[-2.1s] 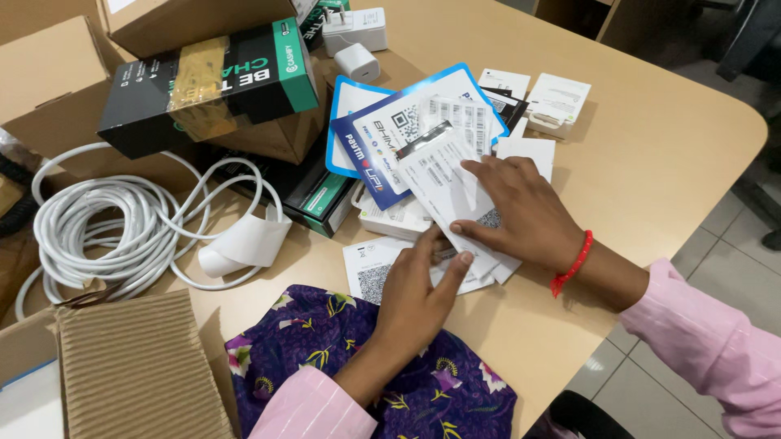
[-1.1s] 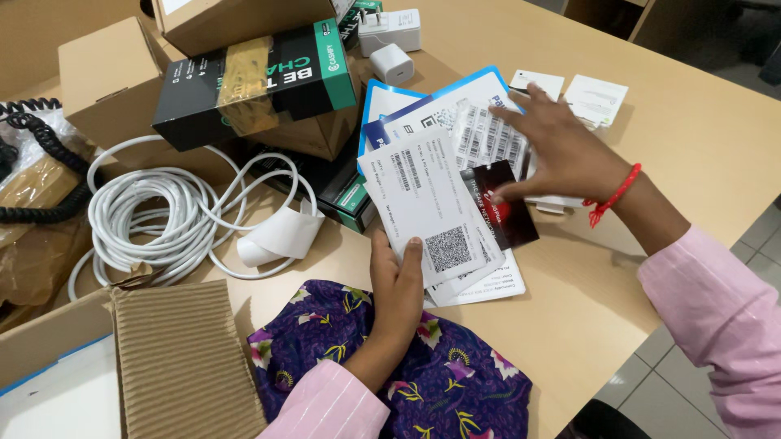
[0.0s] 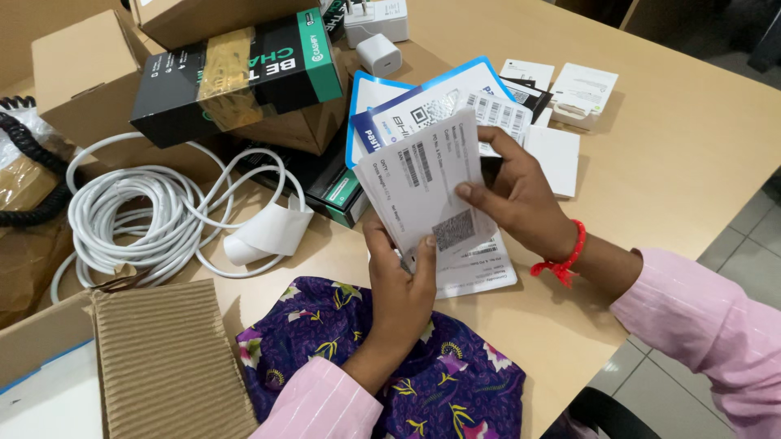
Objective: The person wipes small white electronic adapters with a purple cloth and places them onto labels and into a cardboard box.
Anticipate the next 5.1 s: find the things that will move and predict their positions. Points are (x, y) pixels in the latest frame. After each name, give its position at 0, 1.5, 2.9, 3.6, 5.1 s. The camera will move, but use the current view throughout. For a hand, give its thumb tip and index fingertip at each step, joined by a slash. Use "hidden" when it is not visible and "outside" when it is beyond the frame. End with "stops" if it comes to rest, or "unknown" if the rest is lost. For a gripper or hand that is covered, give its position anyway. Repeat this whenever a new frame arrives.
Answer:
stack of white labels and cards: (427, 189) (422, 183) outside outside outside
white shipping label with QR code: (473, 268) (473, 268) (473, 268) (473, 268) (440, 256)
white barcode sticker sheets: (500, 119) (500, 119) (500, 119) (500, 119) (498, 175)
left hand: (426, 237)/(393, 204) (415, 246)/(395, 217) outside outside (441, 284)/(386, 220)
right hand: (457, 192)/(456, 136) (452, 219)/(439, 204) outside outside (479, 164)/(490, 100)

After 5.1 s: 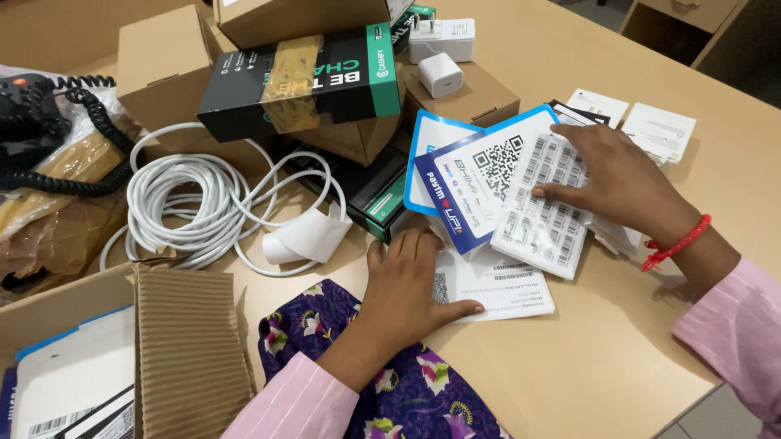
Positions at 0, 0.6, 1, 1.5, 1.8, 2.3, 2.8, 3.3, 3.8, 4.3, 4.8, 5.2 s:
white shipping label with QR code: (488, 287) (441, 283) (396, 283) (440, 233) (445, 246) hidden hidden hidden hidden hidden hidden hidden
white barcode sticker sheets: (545, 205) (544, 192) (568, 209) (555, 206) (510, 276) (447, 250) (461, 243) (466, 258) (459, 245) (452, 240) (455, 252) (460, 249)
black and green cards: (580, 116) (580, 116) (580, 116) (580, 116) (580, 116) (580, 116) (580, 116) (566, 147) (620, 111) (553, 176) (473, 223) (489, 265)
blue Paytm QR sticker: (491, 171) (491, 171) (491, 171) (491, 171) (491, 171) (555, 234) (545, 265) (534, 308) stops
left hand: (481, 313)/(434, 239) (426, 277)/(407, 263) (382, 265)/(367, 255) (419, 243)/(426, 207) (490, 282)/(461, 246) (444, 256)/(408, 203) (453, 262)/(414, 206) (458, 265)/(426, 207) (450, 255)/(441, 217) (452, 258)/(440, 218) (451, 258)/(441, 218) (447, 254)/(453, 223)
right hand: (536, 196)/(556, 131) (570, 171)/(572, 114) (602, 140)/(611, 110) (595, 148)/(604, 133) (527, 201)/(533, 196) (546, 191)/(548, 172) (565, 201)/(565, 170) (561, 166)/(569, 123) (632, 96)/(652, 59) (571, 160)/(581, 141) (514, 192)/(513, 175) (529, 227)/(512, 202)

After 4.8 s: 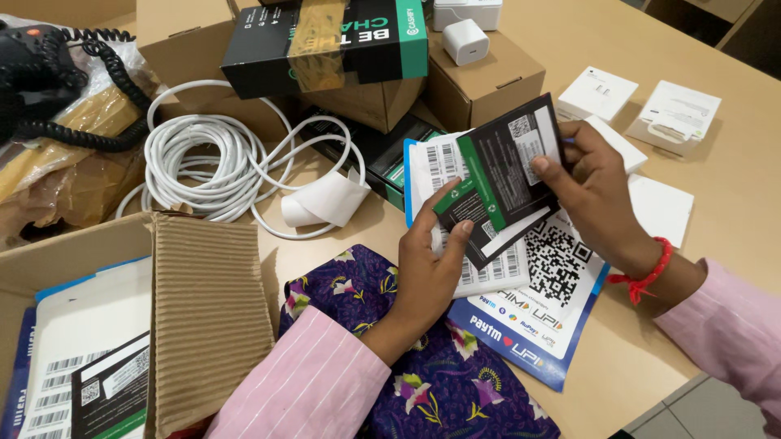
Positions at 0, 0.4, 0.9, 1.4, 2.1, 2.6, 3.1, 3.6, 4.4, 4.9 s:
white barcode sticker sheets: (470, 226) (475, 222) (479, 230) (478, 213) (477, 213) (501, 183) (423, 185) outside (81, 342) (81, 342)
black and green cards: (503, 173) (517, 217) (501, 238) (541, 183) (487, 210) (502, 191) (418, 194) outside (76, 343) (76, 343)
left hand: (470, 224)/(462, 183) (465, 219)/(473, 188) (467, 219)/(481, 195) (474, 223)/(457, 179) (479, 242)/(436, 173) (462, 271)/(411, 167) (6, 317)/outside outside outside (155, 327)/(151, 281)
right hand: (538, 160)/(538, 144) (551, 196)/(536, 170) (523, 221)/(506, 187) (568, 185)/(553, 167) (513, 205)/(499, 180) (538, 179)/(524, 161) (461, 171)/(448, 158) outside (67, 311)/(53, 294) outside/(296, 396)

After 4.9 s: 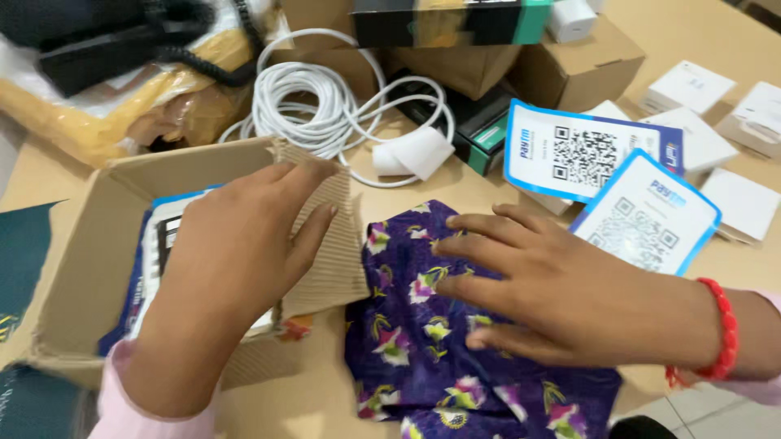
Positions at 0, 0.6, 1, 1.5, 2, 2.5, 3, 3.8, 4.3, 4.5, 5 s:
blue Paytm QR sticker: (641, 226) (641, 226) (617, 237) (593, 249) (543, 245) (576, 251) (492, 295) (539, 250) (485, 273) (443, 224) (431, 277)
purple floral cloth: (458, 335) (458, 335) (458, 335) (423, 318) (691, 252) (504, 309) (594, 283) (532, 317) (561, 300) (587, 280) (506, 318)
left hand: (323, 211)/(320, 173) (594, 303)/(600, 257) (511, 279)/(533, 244) (509, 258)/(504, 213) (497, 264)/(474, 211) (475, 344)/(465, 298) (484, 364)/(450, 281) (478, 345)/(451, 238) (440, 259)/(435, 237) (462, 302)/(463, 292) (497, 362)/(492, 353)
right hand: (474, 342)/(441, 288) (620, 345)/(608, 265) (579, 338)/(570, 278) (496, 378)/(472, 357) (761, 275)/(731, 248) (531, 328)/(479, 262) (602, 304)/(564, 230) (562, 326)/(533, 288) (574, 298)/(565, 276) (608, 265)/(590, 246) (550, 323)/(515, 285)

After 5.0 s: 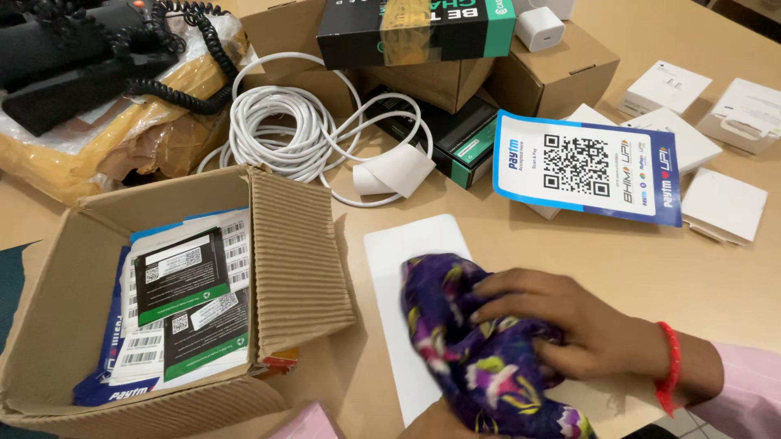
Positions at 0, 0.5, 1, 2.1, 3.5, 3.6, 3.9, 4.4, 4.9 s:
blue Paytm QR sticker: (412, 299) (448, 354) (432, 264) outside (193, 269) (193, 266) (160, 288) (200, 274) (188, 270)
purple floral cloth: (482, 348) (398, 277) (440, 327) (438, 383) stops
left hand: (483, 384)/(477, 376) (509, 389)/(501, 392) (506, 419)/(493, 409) outside (76, 233)/(69, 223) (63, 231)/(56, 222) (50, 227)/(42, 220) (56, 232)/(51, 224) (110, 221)/(64, 213)
right hand: (531, 345)/(494, 307) (403, 290)/(365, 261) (481, 347)/(432, 311) (542, 256)/(494, 199) (266, 274)/(251, 258) (248, 276)/(234, 261) (173, 302)/(144, 299) (200, 317)/(145, 298) (241, 288)/(196, 250)

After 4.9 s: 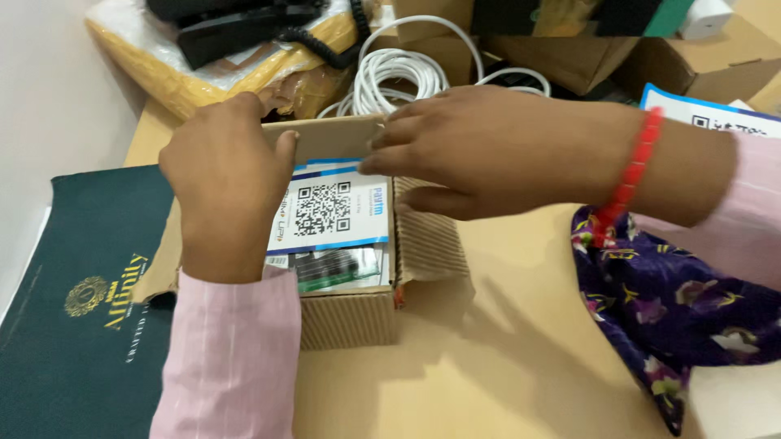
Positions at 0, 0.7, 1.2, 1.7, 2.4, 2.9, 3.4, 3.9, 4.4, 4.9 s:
blue Paytm QR sticker: (708, 116) outside outside (629, 245) (619, 263) (627, 288) (700, 245) (647, 291) (645, 324) (578, 291)
purple floral cloth: (665, 299) (751, 261) outside (778, 215) (636, 189) (636, 224) (669, 203) (770, 177) (597, 250) (667, 299)
left hand: (289, 140)/(255, 126) (660, 184)/(667, 176) (663, 224)/(658, 222) (622, 369)/(615, 343) (633, 367)/(627, 344) (623, 374)/(625, 344) (616, 302)/(631, 280) (547, 241)/(537, 197) (500, 248)/(509, 211) (526, 236)/(513, 212)
right hand: (417, 212)/(378, 171) (710, 333)/(680, 282) (730, 346)/(696, 288) outside/(767, 228) (615, 234)/(567, 198) (610, 283)/(570, 249) (649, 217)/(637, 180) (753, 195)/(734, 166) (582, 311)/(552, 283) (673, 391)/(619, 341)

